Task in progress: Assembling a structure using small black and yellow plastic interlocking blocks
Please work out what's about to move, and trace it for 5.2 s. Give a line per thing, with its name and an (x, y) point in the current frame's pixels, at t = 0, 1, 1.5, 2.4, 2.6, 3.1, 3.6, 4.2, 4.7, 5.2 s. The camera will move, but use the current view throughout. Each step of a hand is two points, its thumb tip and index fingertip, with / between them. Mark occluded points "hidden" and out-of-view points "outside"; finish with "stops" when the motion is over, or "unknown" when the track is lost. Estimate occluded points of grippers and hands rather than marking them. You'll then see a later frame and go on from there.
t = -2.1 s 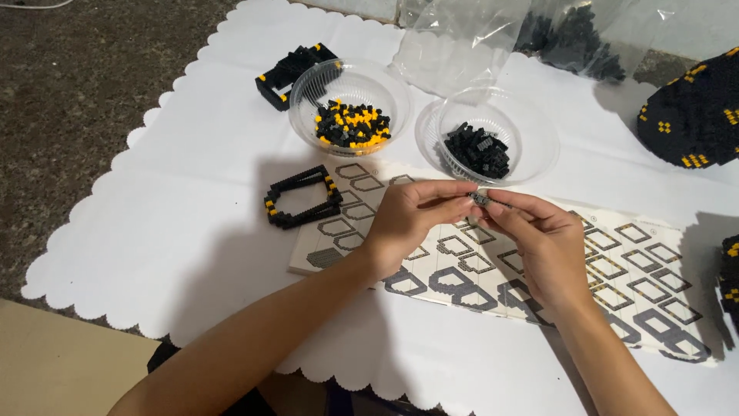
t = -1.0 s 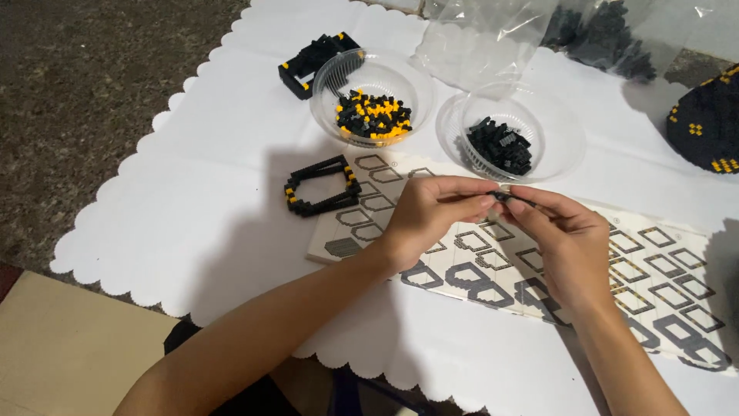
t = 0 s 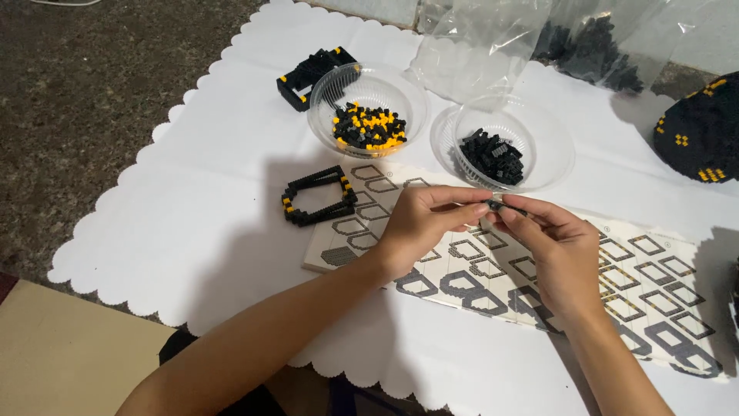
black block strip assembly: (495, 205) (496, 206) (496, 207) (507, 213) (508, 215) (510, 215) (509, 216) (499, 237) (486, 233) (485, 232)
small white plastic hammer: (495, 198) (495, 198) (495, 198) (495, 198) (495, 198) (495, 198) (484, 206) (473, 213) (481, 217) (493, 209)
left hand: (484, 209)/(489, 194) (485, 210)/(486, 193) (485, 209)/(487, 198) (486, 212)/(487, 201) (486, 217)/(489, 205) (488, 218)/(491, 202) (485, 217)/(491, 202) (454, 224)/(459, 202) (454, 215)/(457, 223) (469, 205)/(475, 202)
right hand: (508, 216)/(506, 199) (498, 212)/(503, 197) (499, 215)/(503, 198) (498, 224)/(505, 201) (500, 226)/(507, 202) (504, 227)/(509, 203) (503, 228)/(507, 203) (497, 244)/(492, 233) (500, 245)/(502, 233) (501, 248)/(500, 235)

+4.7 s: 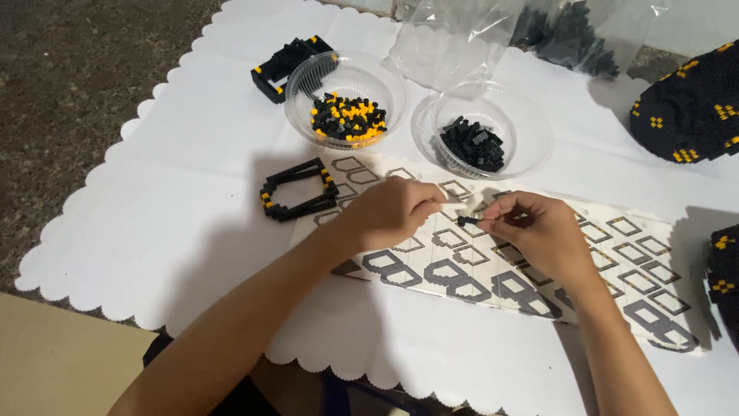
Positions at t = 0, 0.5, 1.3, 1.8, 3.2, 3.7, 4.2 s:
black block strip assembly: (469, 221) (467, 220) (468, 221) (471, 219) (469, 217) (465, 199) (454, 210)
small white plastic hammer: (462, 205) (474, 196) (468, 201) (467, 203) (457, 188) hidden hidden
left hand: (435, 203)/(439, 211) (449, 193)/(456, 189) (447, 203)/(464, 201) (447, 199)/(451, 203) (438, 190)/(443, 187) (461, 205)/(457, 194) (443, 202)/(451, 201)
right hand: (483, 232)/(484, 220) (483, 234)/(482, 222) (480, 231)/(485, 216) (483, 230)/(485, 213) (485, 229)/(485, 212) (477, 212)/(487, 196) (486, 197)/(499, 190)

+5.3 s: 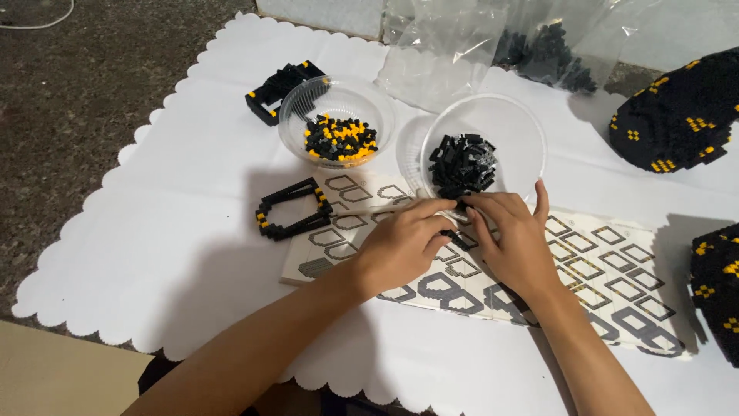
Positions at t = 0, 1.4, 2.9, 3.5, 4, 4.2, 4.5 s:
black block strip assembly: (455, 239) (461, 214) (435, 220) (430, 219) (435, 217) stops
small black block: (462, 207) (481, 198) (464, 206) (459, 209) (464, 209) (467, 209) (472, 207)
left hand: (442, 237)/(450, 228) (450, 215)/(452, 205) (455, 223)/(453, 217) (454, 217)/(452, 213) (455, 220)/(457, 213) (451, 219)/(455, 211) (446, 220)/(455, 209)
right hand: (468, 214)/(465, 204) (486, 206)/(491, 186) (471, 214)/(484, 195) (467, 218)/(472, 197) (473, 216)/(473, 199) (478, 214)/(473, 199) (483, 211)/(472, 194)

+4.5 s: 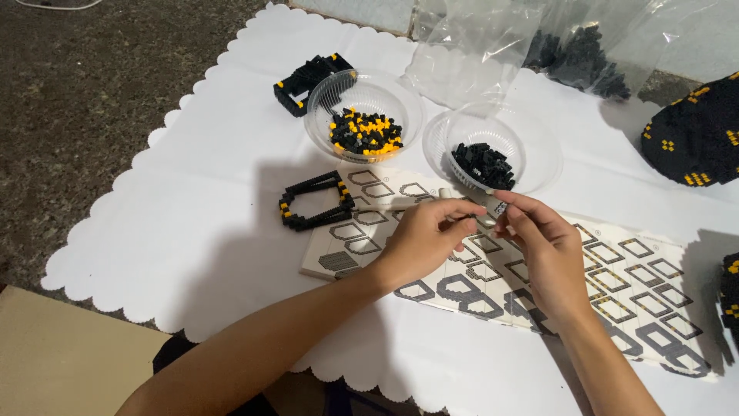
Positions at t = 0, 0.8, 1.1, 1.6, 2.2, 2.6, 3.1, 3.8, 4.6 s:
black block strip assembly: (462, 217) (475, 213) (470, 211) (472, 213) (478, 210) stops
right hand: (510, 213)/(499, 196) (505, 210)/(499, 198) (509, 214)/(498, 196) (503, 218)/(497, 196) (498, 219)/(494, 199) stops

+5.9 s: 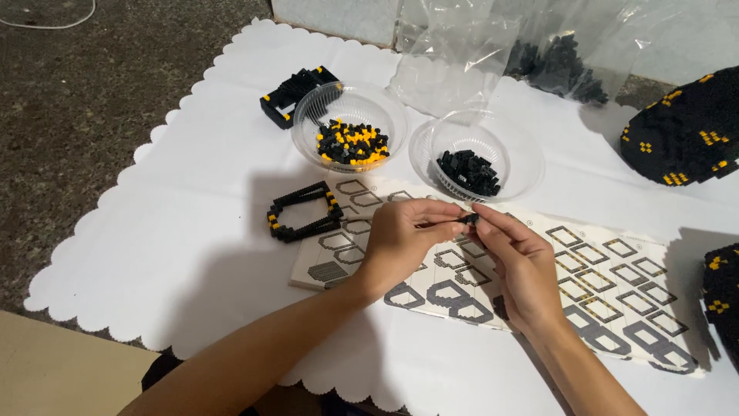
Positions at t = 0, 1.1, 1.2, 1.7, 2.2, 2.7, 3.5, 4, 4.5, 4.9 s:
black block strip assembly: (464, 218) (460, 225) (458, 233) (460, 232) (459, 235) (455, 231) (454, 234) (457, 234) (462, 233) (480, 217)
small white plastic hammer: (359, 218) (425, 213) (425, 212) (459, 213) (452, 225) (456, 222) (461, 226) (453, 225) (445, 202) (446, 216)
small black block: (473, 217) (451, 233) (453, 243) (452, 241) (451, 243) (450, 238) (450, 239) (450, 240) (451, 243) (467, 228)
left hand: (458, 226)/(459, 211) (409, 214)/(401, 201) (408, 209)/(401, 203) (438, 214)/(441, 215) (435, 224)/(436, 227) (435, 219)/(442, 221) (434, 224)/(444, 220) (430, 221)/(438, 221) (423, 202)/(431, 198) (438, 214)/(447, 206)
right hand: (481, 231)/(478, 207) (470, 234)/(466, 222) (464, 235)/(456, 226) (473, 241)/(466, 221) (470, 240)/(468, 221) (468, 241)/(470, 224) (474, 240)/(469, 224) (474, 241)/(465, 219) (480, 239)/(473, 213) (500, 225)/(508, 198)

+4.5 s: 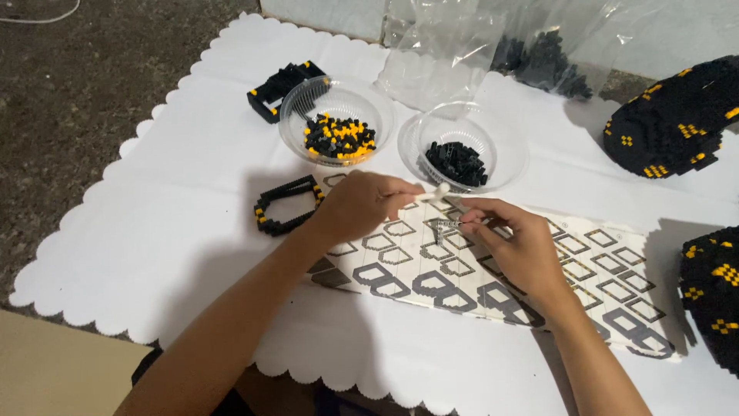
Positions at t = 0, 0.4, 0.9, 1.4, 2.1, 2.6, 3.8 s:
black block strip assembly: (448, 224) (465, 208) (466, 207) (466, 206) (472, 196) (472, 195) (458, 206)
small black block: (438, 235) (453, 219) (454, 218) (455, 218) (455, 208) (455, 207) hidden
left hand: (410, 194)/(418, 190) (424, 206)/(434, 198) (445, 223)/(448, 223) (448, 225)/(454, 229) (446, 212)/(452, 216) (445, 214)/(448, 219) (443, 202)/(442, 208)
right hand: (466, 230)/(459, 205) (484, 216)/(491, 189) (480, 215)/(492, 189) (488, 209)/(492, 193) (470, 218)/(481, 185) (475, 214)/(481, 190) (465, 217)/(472, 205)

